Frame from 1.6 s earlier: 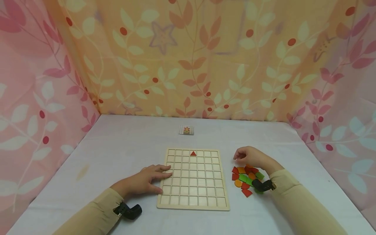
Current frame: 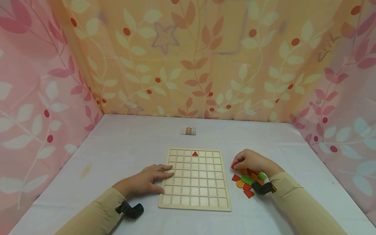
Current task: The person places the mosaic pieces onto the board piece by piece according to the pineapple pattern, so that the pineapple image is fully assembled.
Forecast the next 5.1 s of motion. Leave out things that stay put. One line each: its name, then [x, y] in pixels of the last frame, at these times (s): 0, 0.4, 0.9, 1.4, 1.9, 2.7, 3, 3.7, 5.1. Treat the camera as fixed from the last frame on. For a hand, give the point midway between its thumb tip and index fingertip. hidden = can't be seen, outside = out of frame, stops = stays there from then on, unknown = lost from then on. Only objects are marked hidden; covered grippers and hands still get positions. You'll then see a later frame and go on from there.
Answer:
red quarter-circle tile: [235, 167] [226, 161] [214, 157] [201, 156] [188, 157] stops
right hand: [233, 169] [226, 164] [211, 157] [197, 155] [187, 156] [187, 159] [188, 159] [188, 160] [219, 155]

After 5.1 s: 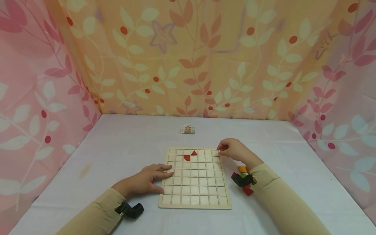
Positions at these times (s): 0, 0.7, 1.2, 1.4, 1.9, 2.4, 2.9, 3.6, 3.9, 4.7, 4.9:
orange square tile: [242, 169] [242, 169] [242, 169] [242, 169] [233, 161] [211, 153] [197, 155] [194, 158] stops
right hand: [218, 153] [241, 168] [242, 171] [243, 171] [233, 160] [211, 153] [198, 154] [194, 157] [194, 158] [199, 155] [209, 154]

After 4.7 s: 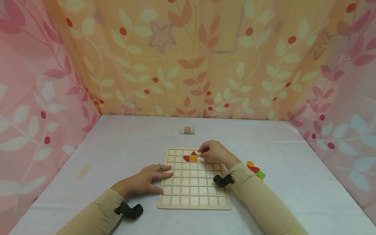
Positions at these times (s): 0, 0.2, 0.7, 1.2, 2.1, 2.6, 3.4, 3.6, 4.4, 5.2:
red quarter-circle tile: [248, 169] [248, 169] [248, 169] [248, 169] [245, 169] [236, 163] [210, 156] [206, 157] [200, 159] [200, 159]
right hand: [199, 155] [208, 154] [235, 158] [249, 170] [246, 172] [237, 166] [211, 157] [206, 157] [200, 159] [201, 158]

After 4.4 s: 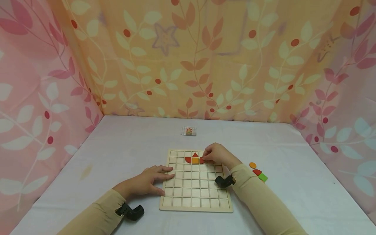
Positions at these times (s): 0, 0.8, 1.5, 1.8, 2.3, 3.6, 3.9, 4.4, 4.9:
red quarter-circle tile: [237, 179] [237, 179] [237, 179] [237, 179] [237, 179] [235, 177] [231, 172] [217, 164] [203, 161]
right hand: [202, 160] [202, 160] [215, 157] [233, 158] [239, 171] [235, 180] [231, 176] [214, 167] [200, 162]

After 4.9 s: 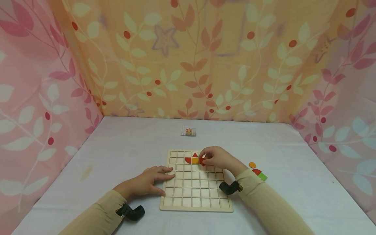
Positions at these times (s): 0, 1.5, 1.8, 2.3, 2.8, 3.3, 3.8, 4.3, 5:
red quarter-circle tile: [203, 161] [188, 167] stops
right hand: [200, 162] [189, 167] [189, 167] [192, 162] [216, 155] [241, 159] [251, 166] [252, 166] [248, 166]

